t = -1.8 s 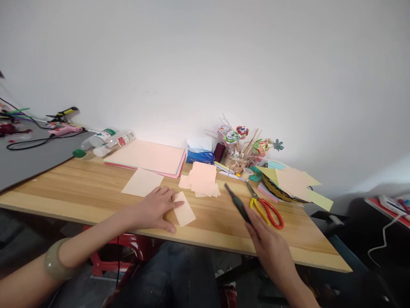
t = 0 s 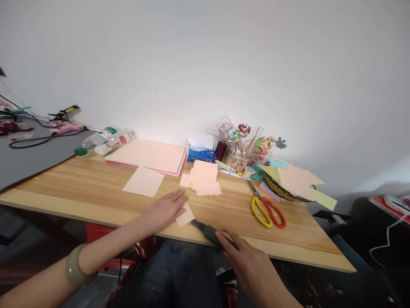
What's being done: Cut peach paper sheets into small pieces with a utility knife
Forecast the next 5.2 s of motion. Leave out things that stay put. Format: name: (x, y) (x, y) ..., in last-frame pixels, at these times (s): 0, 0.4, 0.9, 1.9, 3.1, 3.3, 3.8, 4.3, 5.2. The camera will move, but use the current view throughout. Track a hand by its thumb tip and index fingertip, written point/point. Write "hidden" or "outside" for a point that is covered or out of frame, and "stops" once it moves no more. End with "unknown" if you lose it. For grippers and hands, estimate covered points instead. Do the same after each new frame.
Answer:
dark green utility knife: (212, 234) (211, 233) (210, 230) (205, 215) (197, 201) (196, 200) (215, 189) (276, 206) (258, 191)
small peach paper sheet: (183, 211) (182, 211) (182, 211) (181, 209) (181, 207) (182, 207) (180, 208) (194, 199) hidden
small peach paper sheet: (143, 181) (143, 181) (143, 181) (143, 181) (143, 181) (143, 181) (143, 181) (143, 181) (156, 198)
left hand: (185, 208)/(186, 198) (185, 212)/(187, 198) (184, 211)/(188, 200) (183, 210)/(176, 193) (183, 208)/(175, 195) (183, 209)/(176, 195) (174, 198)/(179, 196) (189, 194)/(189, 192) (158, 217)/(165, 205)
right hand: (231, 250)/(216, 234) (227, 249)/(215, 231) (225, 244)/(213, 227) (222, 229)/(207, 214) (214, 216)/(198, 201) (212, 212)/(196, 200) (226, 205)/(218, 189) (281, 219)/(279, 206) (256, 208)/(255, 196)

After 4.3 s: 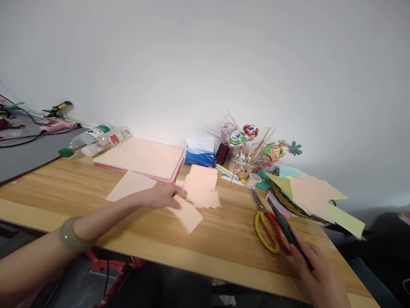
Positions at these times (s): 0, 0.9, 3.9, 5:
dark green utility knife: (286, 229) (266, 210) (279, 227) (279, 227)
small peach paper sheet: (131, 187) (143, 209) (176, 238) (175, 239)
left hand: (180, 207)/(181, 204) (142, 234)/(152, 218) (154, 241)/(161, 237) (154, 244)/(163, 241)
right hand: (291, 247)/(289, 228) (259, 231)/(259, 214) (197, 232)/(194, 234) (197, 232)/(195, 232)

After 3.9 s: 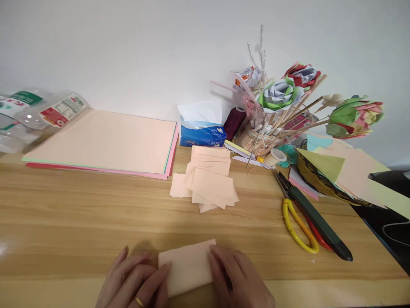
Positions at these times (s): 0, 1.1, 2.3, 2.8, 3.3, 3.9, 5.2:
small peach paper sheet: (187, 267) (186, 271) (191, 266) (188, 274) (193, 289) (175, 283) (171, 290)
left hand: (155, 275)/(164, 268) (155, 280)/(168, 275) outside/(186, 284) outside/(189, 285) outside outside (171, 272)/(191, 254)
right hand: (218, 256)/(210, 248) (218, 259)/(211, 247) outside/(188, 280) (212, 304)/(212, 273) (215, 296)/(215, 274) outside/(233, 276) (317, 235)/(321, 209)

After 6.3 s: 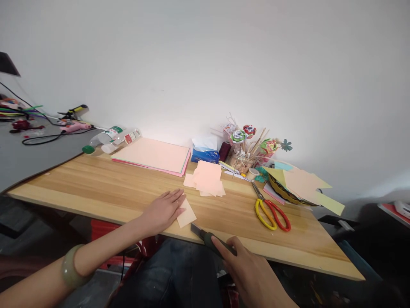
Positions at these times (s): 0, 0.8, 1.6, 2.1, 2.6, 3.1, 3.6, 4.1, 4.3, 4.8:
dark green utility knife: (211, 240) (212, 233) (214, 233) (211, 232) (212, 230) (210, 228) (211, 231) (212, 230) (211, 227) (207, 221)
left hand: (185, 210)/(186, 196) (186, 215)/(189, 200) (190, 214)/(191, 201) (193, 217)/(187, 197) (193, 217)/(186, 197) (192, 216)/(187, 198) (193, 220)/(190, 195) unknown
right hand: (232, 262)/(212, 239) (228, 249)/(212, 229) (231, 250)/(214, 231) (227, 248)/(212, 229) (228, 247)/(212, 229) (225, 242)/(211, 224) (226, 247)/(212, 229) (225, 245)/(212, 226) (223, 241)/(210, 222) (218, 233)/(207, 215)

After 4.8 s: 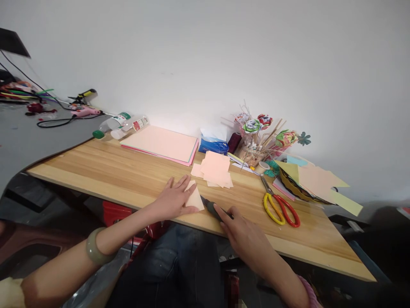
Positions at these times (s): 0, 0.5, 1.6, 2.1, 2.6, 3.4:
dark green utility knife: (215, 211) (211, 202) (279, 194) (289, 207) stops
small peach paper sheet: (194, 197) (194, 197) (191, 201) (216, 168) hidden hidden
stack of small cut paper pieces: (215, 169) (215, 169) (215, 169) (219, 171) (218, 163) (223, 156)
right hand: (225, 223)/(214, 206) (219, 211)/(211, 197) (285, 201)/(283, 191) (239, 186)/(243, 174) (218, 174)/(231, 155) (226, 162)/(240, 149)

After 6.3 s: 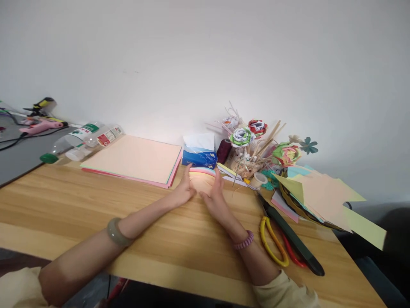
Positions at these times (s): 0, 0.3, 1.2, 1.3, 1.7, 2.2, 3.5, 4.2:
stack of small cut paper pieces: (202, 180) (204, 180) (202, 181) (202, 181) (201, 177) (203, 178) (199, 182) (193, 185)
left hand: (196, 189)/(193, 163) (192, 185)/(194, 165) (190, 185)/(200, 173) (190, 186)/(200, 173) (192, 183)/(193, 164) unknown
right hand: (202, 191)/(217, 168) (215, 188)/(222, 168) (212, 188)/(212, 170) (212, 188)/(211, 170) (213, 185)/(211, 168) (212, 187)/(218, 165) (199, 193)/(195, 188) (192, 193)/(192, 187)

